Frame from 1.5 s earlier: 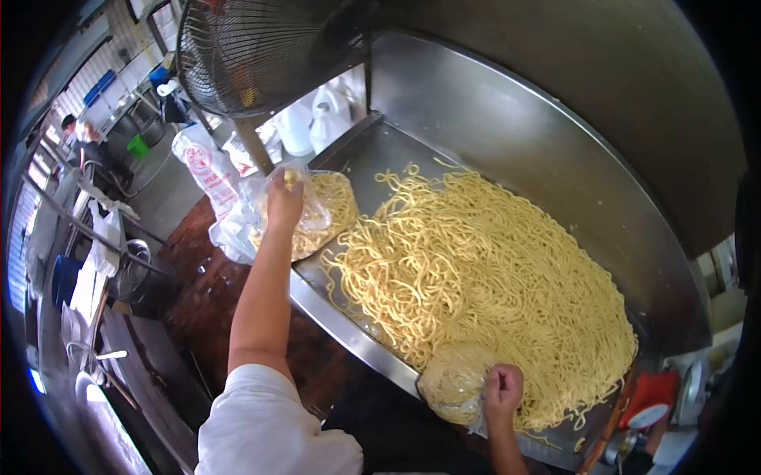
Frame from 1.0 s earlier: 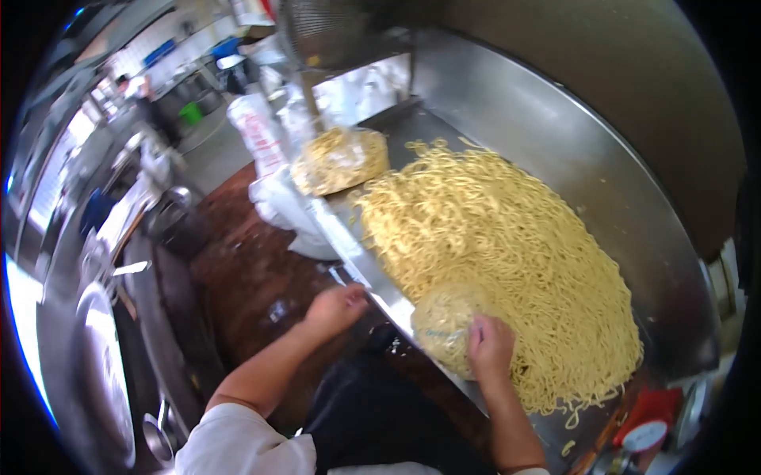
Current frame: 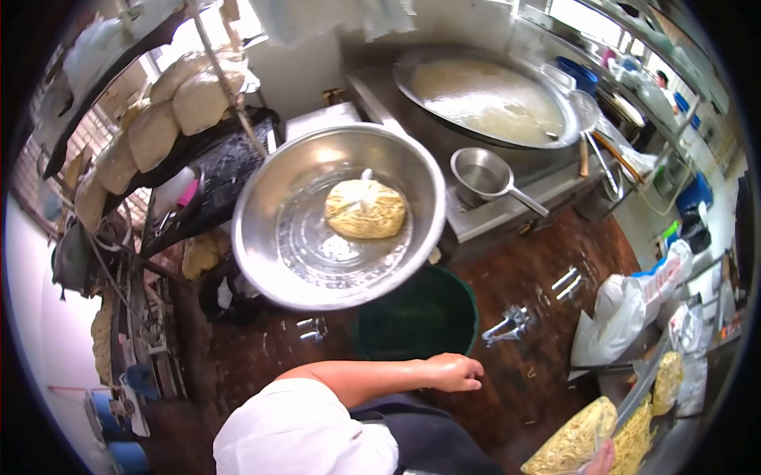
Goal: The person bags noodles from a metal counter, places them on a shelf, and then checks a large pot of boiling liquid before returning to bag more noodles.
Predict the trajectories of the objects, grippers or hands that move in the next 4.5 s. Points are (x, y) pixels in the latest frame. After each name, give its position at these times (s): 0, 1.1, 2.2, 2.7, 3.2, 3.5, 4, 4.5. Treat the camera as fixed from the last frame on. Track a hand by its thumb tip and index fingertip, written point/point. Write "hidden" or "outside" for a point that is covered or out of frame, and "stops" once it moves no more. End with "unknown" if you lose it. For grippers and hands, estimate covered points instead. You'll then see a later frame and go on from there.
tied clear bag of yellow noodles: (573, 442) (394, 350) (94, 155) (116, 141) stops
tied clear bag of yellow noodles: (365, 208) (365, 208) (365, 208) (365, 208) (365, 208) (365, 208) (363, 212) (252, 193)
left hand: (477, 383)/(478, 373) (367, 367)/(393, 344) (78, 160)/(88, 151) (110, 143)/(110, 141) (112, 154)/(110, 158) (104, 161)/(107, 154) (171, 271)/(179, 268) (196, 219)/(221, 219)
right hand: (604, 450)/(603, 446) (419, 326)/(423, 318) (211, 193)/(217, 190) (179, 200)/(187, 198) (220, 199)/(230, 196) (330, 199)/(342, 191) (367, 190)/(372, 195) (254, 166)/(259, 163)

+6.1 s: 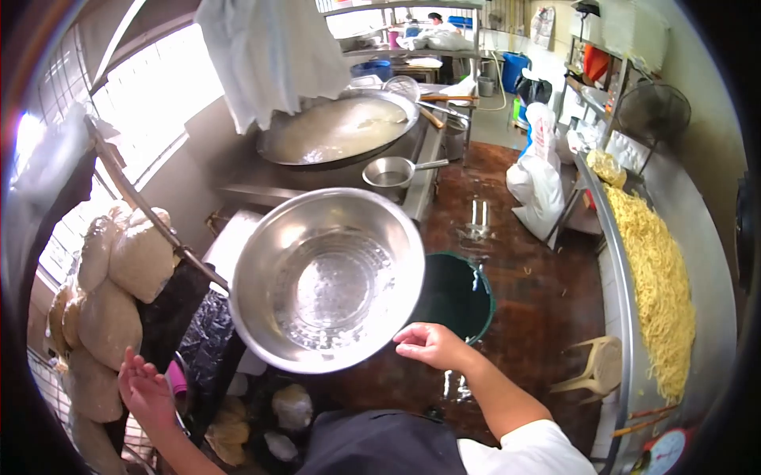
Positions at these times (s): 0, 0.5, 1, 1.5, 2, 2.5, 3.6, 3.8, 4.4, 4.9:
left hand: (122, 368)/(124, 346) (335, 298)/(340, 289) unknown
right hand: (398, 349)/(397, 339) (478, 351)/(480, 357) unknown

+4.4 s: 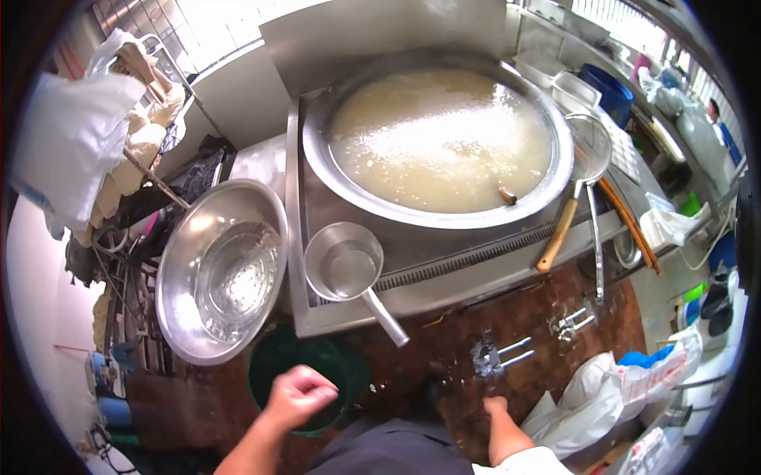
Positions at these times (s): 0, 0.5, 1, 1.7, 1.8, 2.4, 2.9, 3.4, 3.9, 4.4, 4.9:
right hand: (483, 392)/(485, 401) (444, 402)/(449, 408) (445, 417)/(451, 423) (429, 408)/(438, 411) (427, 408)/(435, 411) (407, 407)/(417, 408) (333, 402)/(341, 392) (170, 328)/(174, 301) (40, 169)/(41, 130) (52, 126)/(95, 110) unknown

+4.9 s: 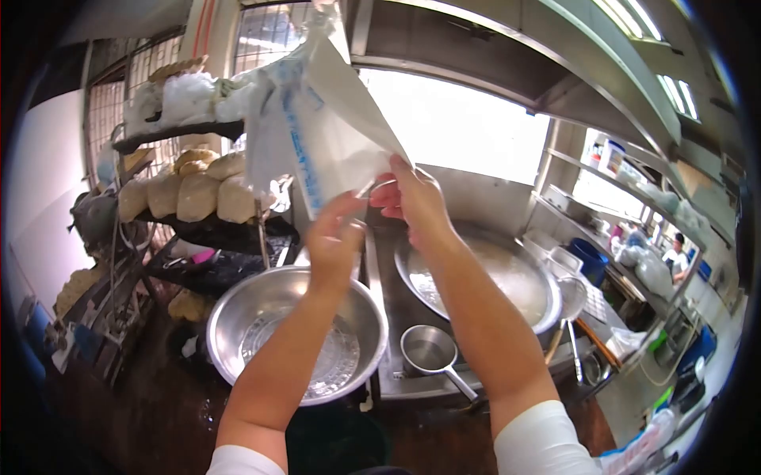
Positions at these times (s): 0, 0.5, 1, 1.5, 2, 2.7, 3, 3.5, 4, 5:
clear plastic bag with blue print: hidden hidden (334, 136) (319, 142) (389, 191) (460, 471) outside hidden hidden hidden
left hand: (354, 223)/(362, 200) (341, 171)/(386, 176) (331, 157)/(338, 156) (311, 170)/(315, 170) (304, 223)/(329, 225) (413, 420)/(438, 459) outside unknown
right hand: (394, 159)/(386, 175) (420, 149)/(394, 145) (344, 146)/(350, 121) (335, 120)/(338, 125) (333, 174)/(343, 178) outside outside unknown

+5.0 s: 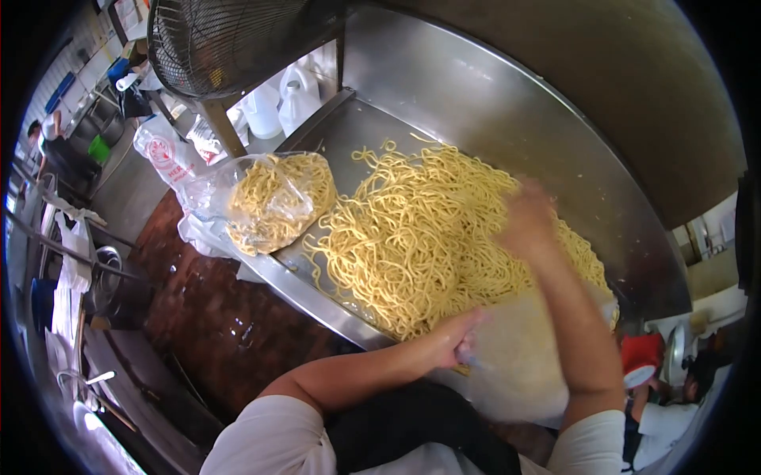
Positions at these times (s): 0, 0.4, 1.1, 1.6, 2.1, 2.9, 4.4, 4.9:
clear plastic bag with blue print: (523, 356) (468, 349) (530, 320) (455, 338) (434, 338) (454, 340) (402, 296) (397, 294)
left hand: (476, 309)/(483, 320) (427, 323)/(443, 330) (455, 281)/(479, 292) (416, 256)/(424, 261) (397, 307)/(409, 306) (428, 245)/(434, 254) (443, 280)/(451, 247) (385, 286)/(378, 271)
right hand: (492, 235)/(501, 193) (434, 216)/(452, 181) (549, 69)/(540, 66) (441, 320)/(437, 318) (382, 249)/(379, 229) (442, 292)/(438, 285) (422, 221)/(427, 212) (540, 246)/(537, 235)

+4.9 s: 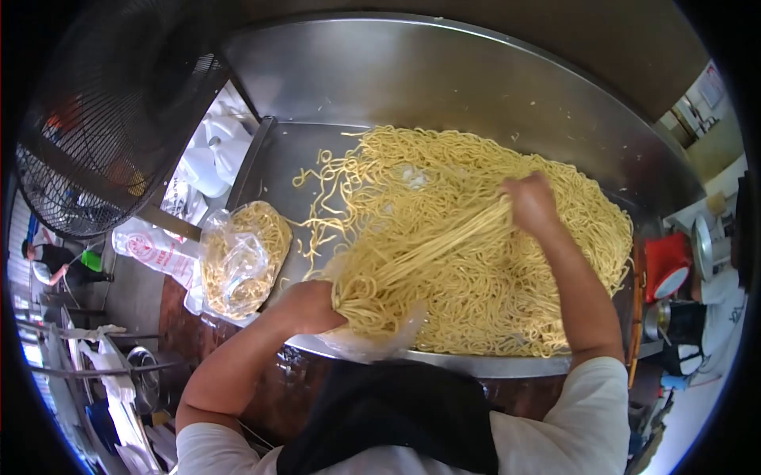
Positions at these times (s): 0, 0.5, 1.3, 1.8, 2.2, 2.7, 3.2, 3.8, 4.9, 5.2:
clear plastic bag with blue print: (371, 315) (362, 312) (333, 296) (346, 308) (351, 314) (327, 311) (306, 318) (308, 295) (333, 312) (321, 314)
left hand: (354, 314)/(346, 298) (329, 302)/(326, 286) (391, 313)/(389, 288) (375, 285)/(387, 256) (373, 311)/(386, 298) (285, 315)/(284, 308) (274, 297)/(287, 291) (370, 314)/(374, 268) (314, 311)/(308, 304) (284, 313)/(285, 307)
right hand: (512, 201)/(505, 191) (424, 279)/(402, 248) (307, 322)/(302, 305) (405, 263)/(405, 242) (501, 169)/(495, 165) (536, 185)/(535, 185) (379, 281)/(364, 260) (284, 331)/(280, 318) (509, 172)/(507, 168) (457, 212)/(455, 188)

